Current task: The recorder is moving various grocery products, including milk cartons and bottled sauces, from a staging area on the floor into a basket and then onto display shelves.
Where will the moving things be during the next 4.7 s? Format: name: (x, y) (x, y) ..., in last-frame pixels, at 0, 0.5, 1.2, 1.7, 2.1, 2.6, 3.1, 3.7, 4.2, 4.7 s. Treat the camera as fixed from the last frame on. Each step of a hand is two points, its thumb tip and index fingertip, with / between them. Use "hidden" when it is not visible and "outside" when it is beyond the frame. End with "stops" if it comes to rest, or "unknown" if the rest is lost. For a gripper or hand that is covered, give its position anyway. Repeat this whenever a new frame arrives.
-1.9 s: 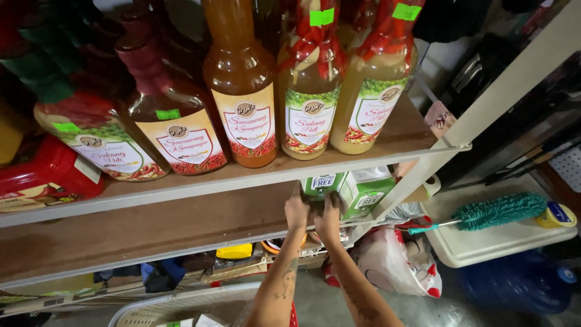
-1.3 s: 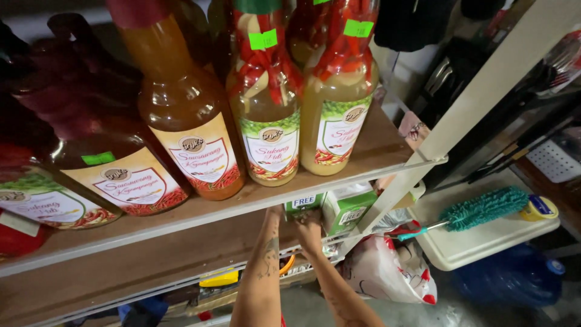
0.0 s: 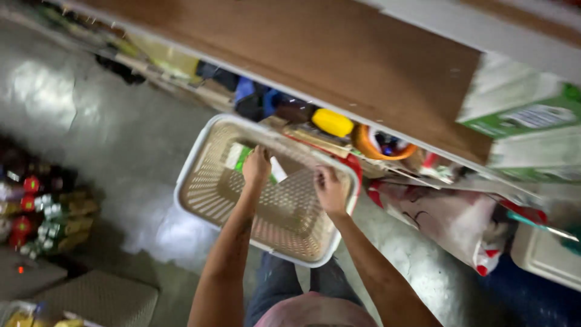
green and white milk carton: (276, 170) (269, 170) (294, 181) (296, 177) (308, 178) (320, 203) (503, 192) (533, 139) (513, 137) (511, 139)
green and white milk carton: (245, 160) (245, 160) (245, 160) (260, 158) (281, 197) hidden hidden hidden hidden hidden
left hand: (270, 149)/(267, 151) (265, 176)/(258, 176) (271, 199)/(266, 180) (267, 168)/(250, 146) (309, 220)/(301, 191) (311, 208)/(302, 169) (513, 206)/(541, 161) (536, 162)/(549, 105) (477, 151)/(496, 111) (495, 117)/(490, 110)
right hand: (315, 177)/(316, 167) (263, 180)/(275, 158) (290, 196)/(289, 175) (293, 189)/(297, 171) (307, 194)/(304, 179) (331, 218)/(333, 202) (514, 217)/(568, 197) (521, 180)/(536, 177) (503, 178)/(528, 171) (483, 168)/(496, 158)

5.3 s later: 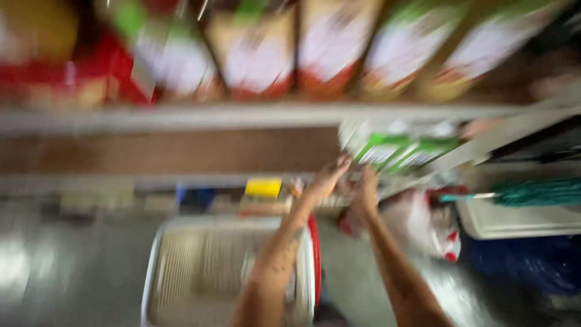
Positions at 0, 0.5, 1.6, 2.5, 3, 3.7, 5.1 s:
green and white milk carton: hidden (246, 271) (244, 256) (306, 163) (307, 135) hidden hidden
left hand: (347, 165)/(349, 156) (249, 261)/(246, 261) (260, 285)/(256, 252) (295, 174)/(286, 149) (284, 158)/(279, 129) (301, 122)/(301, 121) (310, 123)/(308, 117)
right hand: (347, 179)/(352, 163) (267, 266)/(266, 252) (270, 258)/(273, 251) (318, 175)/(328, 149) (307, 166)/(324, 145) (313, 139)/(323, 114) (311, 133)/(316, 113)

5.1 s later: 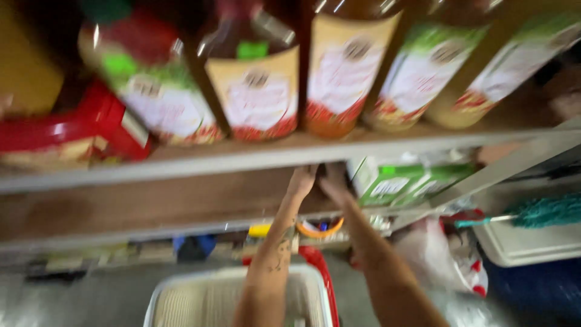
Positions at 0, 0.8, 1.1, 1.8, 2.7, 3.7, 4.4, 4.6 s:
green and white milk carton: hidden outside outside (281, 325) (325, 166) (327, 171) stops
left hand: (316, 163)/(313, 157) outside outside outside/(258, 302) (320, 178)/(300, 155) (323, 162)/(317, 160) (318, 159)/(313, 154) (315, 159)/(311, 155)
right hand: (318, 172)/(321, 152) outside/(301, 321) outside outside/(289, 300) (330, 183)/(347, 164) (322, 182)/(339, 157) (322, 185)/(332, 158) (320, 186)/(331, 160)

